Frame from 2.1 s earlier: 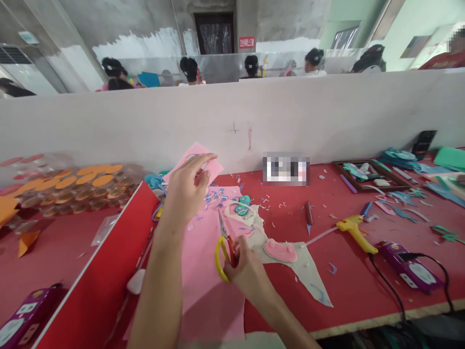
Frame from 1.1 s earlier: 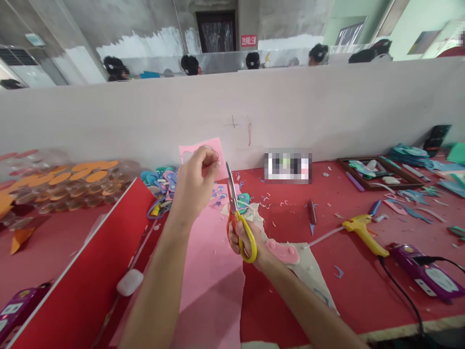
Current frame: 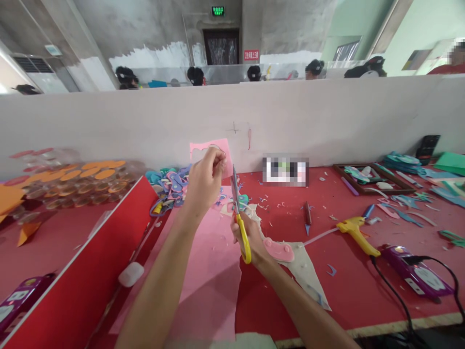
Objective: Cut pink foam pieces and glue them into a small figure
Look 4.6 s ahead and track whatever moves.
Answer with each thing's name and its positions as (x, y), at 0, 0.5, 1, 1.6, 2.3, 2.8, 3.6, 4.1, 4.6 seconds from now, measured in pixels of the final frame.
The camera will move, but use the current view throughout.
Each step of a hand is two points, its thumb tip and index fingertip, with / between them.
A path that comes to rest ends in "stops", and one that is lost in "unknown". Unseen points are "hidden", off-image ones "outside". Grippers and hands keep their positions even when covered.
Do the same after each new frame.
small pink foam sheet with cut-outs: (213, 155) (213, 153) (211, 155) (221, 160) (220, 160) (222, 160) (229, 168) (228, 164) (231, 170)
left hand: (223, 162)/(224, 162) (222, 162)/(226, 163) (222, 165)/(224, 162) (226, 167)/(228, 166) (227, 167)/(229, 166) (226, 166)/(228, 164) (229, 168)/(230, 168) (231, 169)/(233, 168) (232, 173)/(235, 173)

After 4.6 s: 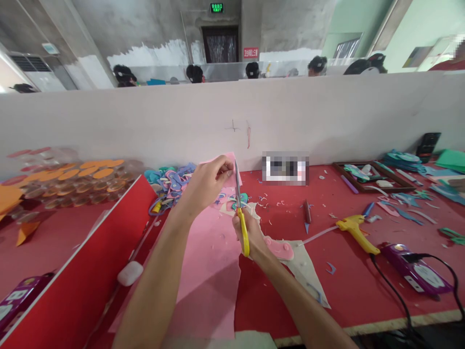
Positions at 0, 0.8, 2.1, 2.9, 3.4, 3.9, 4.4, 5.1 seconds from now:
small pink foam sheet with cut-outs: (229, 168) (234, 175) (225, 175) (224, 177) (223, 177) (222, 178) (224, 181) (224, 186)
left hand: (230, 171)/(233, 172) (232, 174)/(236, 157) (225, 158)/(222, 163) (223, 159)/(222, 166) (223, 159)/(221, 167) (222, 159)/(221, 167) (225, 162)/(225, 169) (227, 164)/(227, 171)

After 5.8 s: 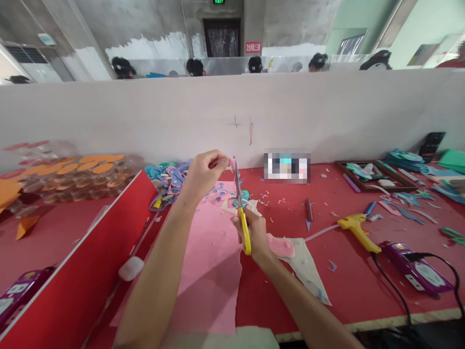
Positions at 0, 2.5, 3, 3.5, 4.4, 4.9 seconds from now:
scissors with yellow and red handles: (240, 208) (206, 251) stops
small pink foam sheet with cut-outs: (226, 182) (202, 210) stops
thin pink foam strip: hidden hidden hidden (277, 204) (298, 191) (299, 192)
left hand: (228, 161)/(228, 167) (228, 213)/(231, 212) (232, 210)/(232, 210) (277, 199)/(275, 205) (272, 244)/(274, 236) (274, 247)/(276, 243)
right hand: (230, 215)/(239, 226) (281, 179)/(281, 170) (290, 182)/(284, 182) (278, 206)/(274, 200) (295, 191)/(293, 194) (296, 191)/(294, 196)

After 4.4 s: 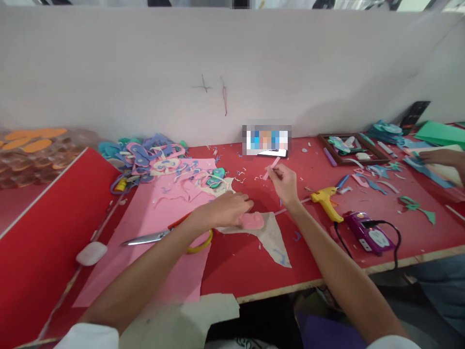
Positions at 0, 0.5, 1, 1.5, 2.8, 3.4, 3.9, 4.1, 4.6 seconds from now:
thin pink foam strip: (272, 168) (272, 169) (272, 167) (272, 167) (269, 169) (269, 168) (271, 168) (271, 168) (254, 178)
pink and beige oval foam piece: (251, 221) (253, 223) (255, 221) hidden (248, 206) (249, 204) (250, 194) (255, 191) (250, 195)
left hand: (242, 222)/(244, 214) (243, 224)/(246, 220) (243, 217)/(245, 222) (245, 202)/(243, 207) (247, 207)/(246, 196) (244, 204)/(255, 193) (241, 189)/(245, 181) (251, 203)/(256, 191) (249, 185)/(248, 173)
right hand: (268, 168)/(267, 172) (269, 168)/(268, 173) (269, 168)/(269, 174) (269, 167)/(269, 174) (266, 168)/(267, 176) (267, 169)/(267, 175) (268, 168)/(268, 175) (268, 168)/(267, 174) (252, 179)/(252, 185)

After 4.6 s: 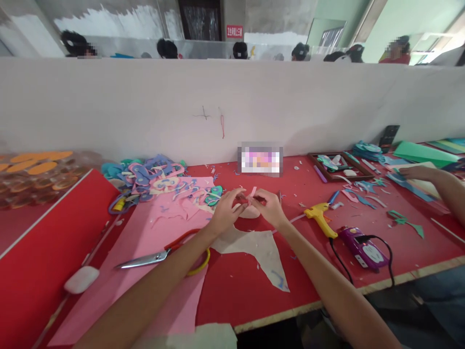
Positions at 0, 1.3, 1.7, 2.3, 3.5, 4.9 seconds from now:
thin pink foam strip: (251, 196) (243, 194) (240, 195) (235, 192) (239, 198) (247, 194)
yellow hot glue gun: (319, 214) (316, 213) (312, 192) (266, 206) (268, 209) (276, 205)
left hand: (246, 203)/(245, 191) (241, 201)/(242, 195) (239, 199)/(240, 200) (234, 196)/(236, 197) (239, 199)/(241, 201) (246, 196)/(245, 200)
right hand: (249, 197)/(250, 202) (319, 223)/(327, 225) (318, 198)/(313, 208) (267, 211)/(271, 217) (267, 213)/(282, 222) (275, 210)/(279, 215)

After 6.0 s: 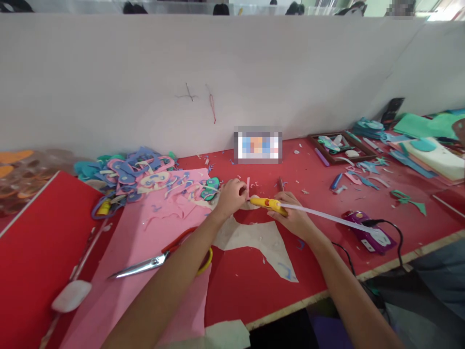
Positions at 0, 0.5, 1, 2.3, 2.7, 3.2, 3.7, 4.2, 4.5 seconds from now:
yellow hot glue gun: (270, 205) (268, 203) (268, 202) (285, 198) (320, 202) (314, 192) stops
right hand: (269, 209)/(274, 210) (269, 209)/(274, 206) (269, 206)/(278, 208) (286, 205)/(292, 208) (320, 208)/(324, 204) (273, 179)/(268, 174) (249, 182)/(248, 185) stops

